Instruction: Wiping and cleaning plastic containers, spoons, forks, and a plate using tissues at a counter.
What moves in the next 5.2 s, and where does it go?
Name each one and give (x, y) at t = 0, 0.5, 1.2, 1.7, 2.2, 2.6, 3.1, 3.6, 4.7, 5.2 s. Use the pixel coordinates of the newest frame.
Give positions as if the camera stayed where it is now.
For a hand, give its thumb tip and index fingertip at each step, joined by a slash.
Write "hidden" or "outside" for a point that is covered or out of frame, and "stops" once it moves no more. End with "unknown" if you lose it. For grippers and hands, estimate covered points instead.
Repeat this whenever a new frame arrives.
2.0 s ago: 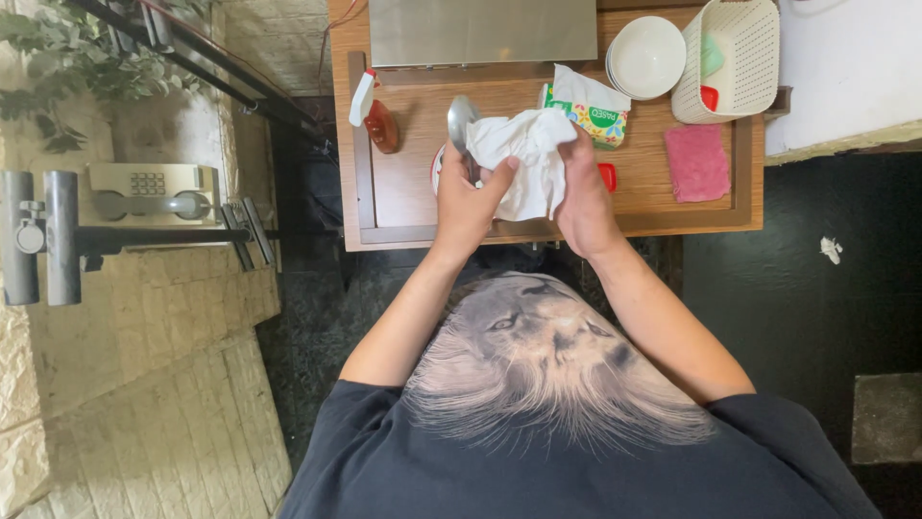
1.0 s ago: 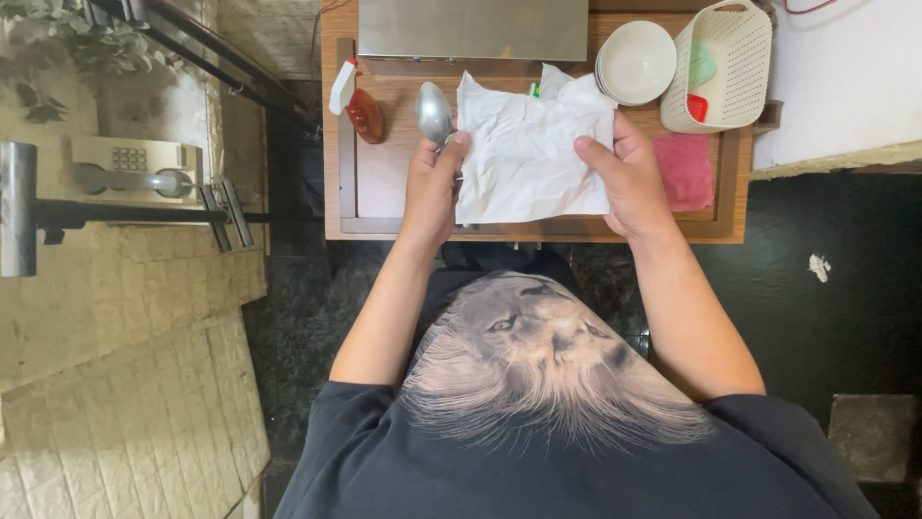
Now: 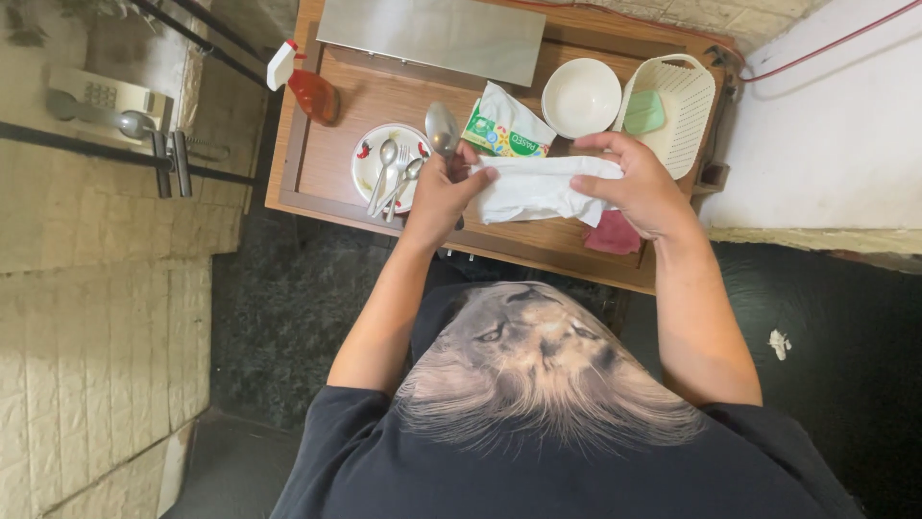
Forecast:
white tissue: (540, 189) (555, 123) (506, 160) (511, 128) (514, 125) (516, 135) (528, 105) (544, 88) (520, 161) (493, 151)
metal spoon: (448, 160) (457, 177) (428, 186) (440, 170) (477, 171) (492, 175) (478, 173) (455, 180) (478, 147) (455, 154)
left hand: (492, 175)/(474, 164) (487, 168)/(485, 167) (470, 174)/(451, 164) (451, 164)/(460, 163) (498, 162)/(501, 164) (518, 167)/(525, 170) (513, 154)/(514, 163) (502, 159)/(494, 153) (497, 119)/(517, 105) (482, 138)/(501, 120)
right hand: (573, 180)/(578, 149) (568, 145)/(588, 138) (522, 153)/(520, 147) (535, 128)/(545, 111) (527, 129)/(524, 135) (503, 137)/(499, 140) (513, 113)/(509, 115) (543, 76)/(537, 82) (521, 148)/(506, 149) (486, 158)/(483, 152)

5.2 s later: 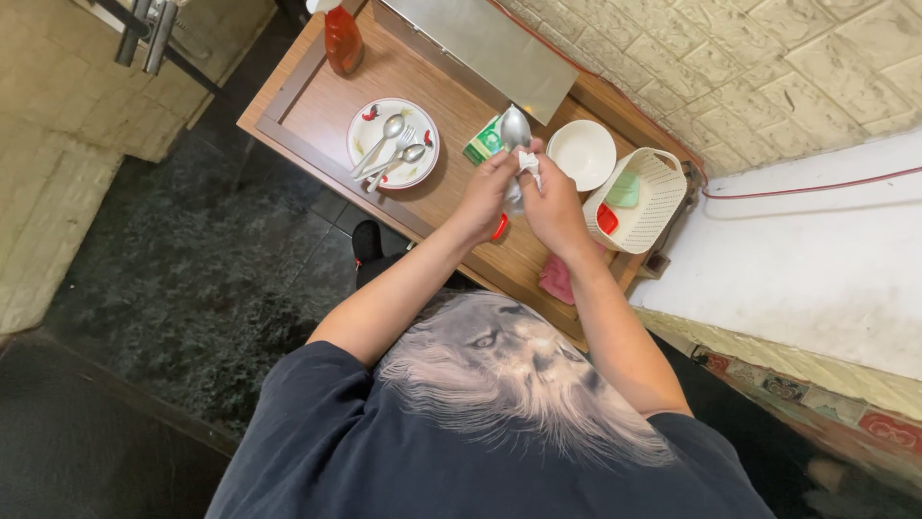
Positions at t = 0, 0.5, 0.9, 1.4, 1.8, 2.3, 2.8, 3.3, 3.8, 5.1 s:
white tissue: (526, 170) (520, 210) (506, 230) (485, 244) (481, 255) (492, 188) (470, 128) (464, 116) (504, 86) (437, 180)
metal spoon: (517, 156) (499, 151) (492, 174) (486, 201) (484, 205) (472, 176) stops
metal spoon: (395, 161) (395, 161) (395, 161) (395, 161) (425, 128) (431, 81) (398, 40) (418, 16) (431, 11) (422, 100)
left hand: (518, 153)/(536, 147) (478, 121)/(507, 118) (500, 172)/(497, 183) (426, 178)/(420, 163) (426, 176)/(422, 170) (438, 148)/(444, 162) (440, 139)/(438, 149) (440, 99)/(440, 120) (456, 117)/(449, 121) (438, 118)/(451, 124)
right hand: (519, 172)/(514, 166) (521, 186)/(509, 186) (501, 219)/(495, 223) (484, 231)/(479, 233) (486, 242)/(480, 244) (512, 191)/(505, 182) (474, 128)/(478, 123) (464, 121)/(458, 114) (507, 90)/(510, 86) (443, 168)/(439, 174)

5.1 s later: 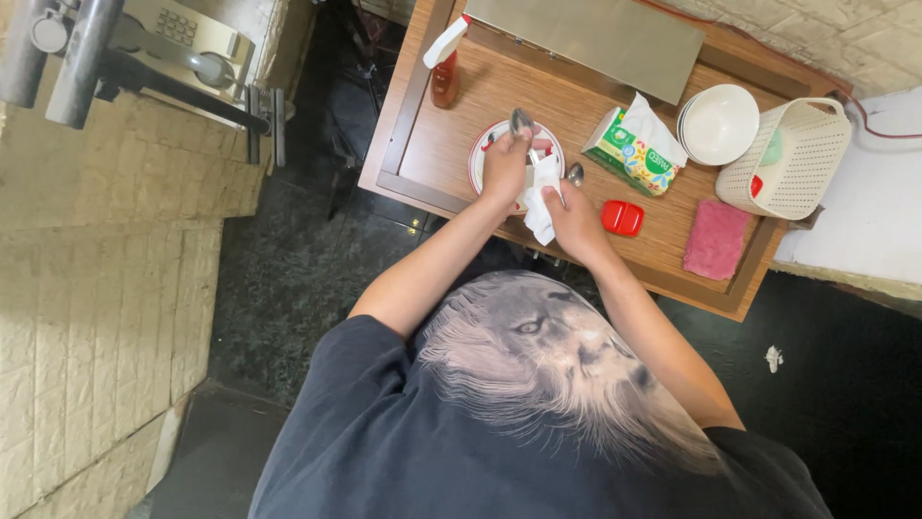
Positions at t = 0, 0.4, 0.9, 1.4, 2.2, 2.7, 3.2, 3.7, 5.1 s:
white tissue: (542, 199) (580, 224) (559, 209) (615, 233) (577, 169) (602, 157) (673, 149) (660, 174) (740, 133)
metal spoon: (530, 154) (594, 178) (578, 166) (572, 175) stops
metal fork: (530, 153) (530, 153) (530, 153) (500, 146) (596, 194) (621, 197) (643, 208) (714, 231) (918, 318)
left hand: (527, 130)/(541, 130) (519, 138)/(508, 127) (491, 171)/(483, 161) (469, 161)/(470, 157) (567, 194)/(564, 204) (587, 185)/(577, 190) (590, 191)/(592, 205) (615, 201)/(623, 218) (702, 223)/(709, 222)
right hand: (546, 188)/(541, 191) (583, 217)/(572, 218) (565, 201)/(557, 212) (628, 225)/(615, 231) (577, 167)/(563, 170) (600, 155)/(593, 149) (697, 140)/(690, 125) (688, 167)/(674, 142) (794, 136)/(792, 99)

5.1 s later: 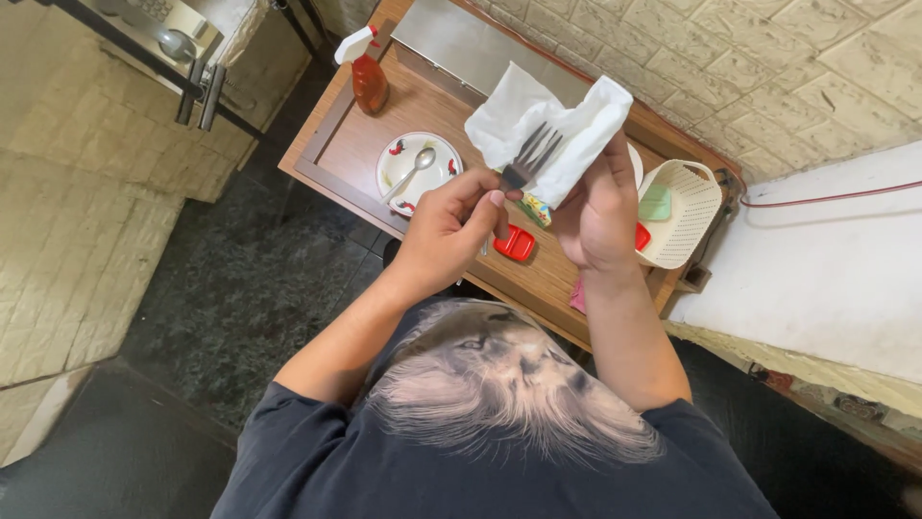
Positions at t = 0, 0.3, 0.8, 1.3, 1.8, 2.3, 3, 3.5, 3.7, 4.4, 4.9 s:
white tissue: (547, 133) (546, 150) (520, 165) (551, 163) (580, 148) (535, 175) (498, 221) (515, 241) (523, 245) (515, 252) (502, 239)
metal fork: (507, 185) (510, 195) (510, 208) (502, 205) (486, 199) (497, 162) (482, 182) (485, 179) (498, 171) (509, 218) (499, 196)
left hand: (501, 197)/(513, 202) (501, 209)/(511, 216) (499, 218)/(506, 220) (493, 214)/(500, 221) (484, 198)/(498, 204) (490, 164)/(508, 155) (471, 152)/(495, 153) (467, 149)/(490, 152) (483, 145)/(504, 148) (628, 382)/(668, 358) (428, 158)/(431, 152)
right hand: (588, 141)/(585, 109) (587, 166)/(560, 134) (545, 185)/(542, 166) (583, 169)/(561, 155) (612, 155)/(585, 144) (525, 182)/(513, 178) (500, 204)/(493, 211) (519, 230)/(509, 233) (528, 234)/(516, 227) (524, 247)/(521, 247) (507, 250)/(511, 232)

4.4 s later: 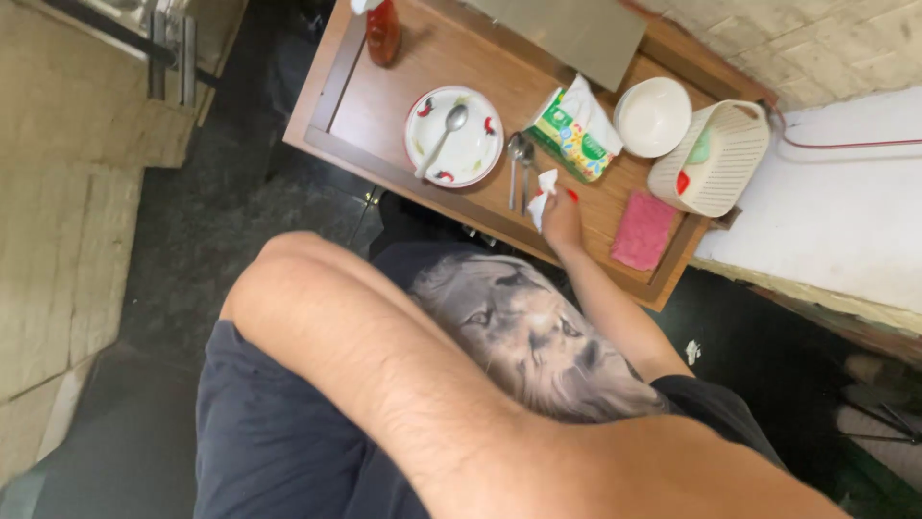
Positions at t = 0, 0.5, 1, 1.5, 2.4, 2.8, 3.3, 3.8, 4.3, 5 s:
white tissue: (542, 199) (526, 185) (534, 209) (493, 119) (476, 116) (477, 110) (454, 142) (495, 173) (516, 207) (529, 207)
metal spoon: (442, 138) (442, 138) (442, 125) (463, 131) (457, 120) (468, 119) (438, 105) (477, 125) (515, 169) (519, 168)
left hand: (785, 492)/(838, 460) (441, 105)/(441, 95) (439, 133)/(437, 124) (472, 137)/(477, 145) (465, 114)/(468, 119) (456, 97)/(442, 95) (428, 55)/(445, 68) (453, 80)/(461, 76) (420, 127)/(402, 99) (415, 119)/(399, 106)
right hand: (551, 193)/(548, 192) (532, 196)/(536, 176) (542, 207)/(555, 202) (493, 135)/(497, 134) (489, 106)/(474, 103) (481, 97)/(477, 98) (446, 124)/(454, 141) (491, 159)/(492, 169) (518, 195)/(519, 201) (535, 202)/(538, 203)

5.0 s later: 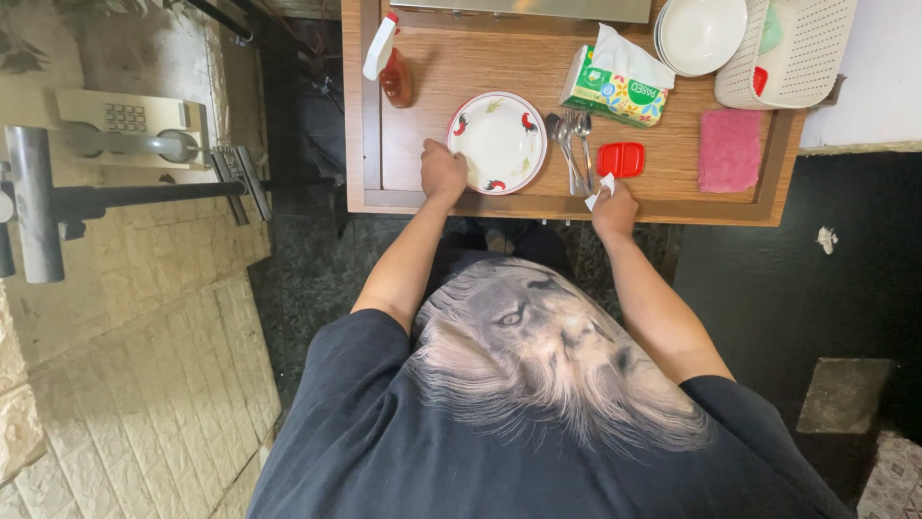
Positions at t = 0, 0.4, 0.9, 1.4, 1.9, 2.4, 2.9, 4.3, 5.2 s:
white tissue: (599, 192) (607, 207) (595, 207) (580, 183) (591, 169) (648, 143) (653, 153) (662, 153) (649, 155)
white rooster-pattern plate: (497, 143) (500, 143) (497, 145) (490, 150) (491, 144) (499, 150) (478, 166) (496, 141) (536, 139)
left hand: (459, 156)/(440, 149) (467, 155)/(444, 152) (465, 153)/(448, 154) (461, 156)/(454, 143) (455, 162)/(454, 147) (462, 177)/(458, 159) (443, 180)/(435, 172) (467, 172)/(439, 164) (662, 134)/(652, 127)
right hand: (605, 185)/(607, 183) (615, 200)/(609, 197) (602, 197)/(610, 196) (593, 165)/(579, 170) (604, 159)/(606, 151) (655, 137)/(660, 140) (656, 141)/(657, 139) (684, 144)/(675, 140) (712, 126)/(681, 122)

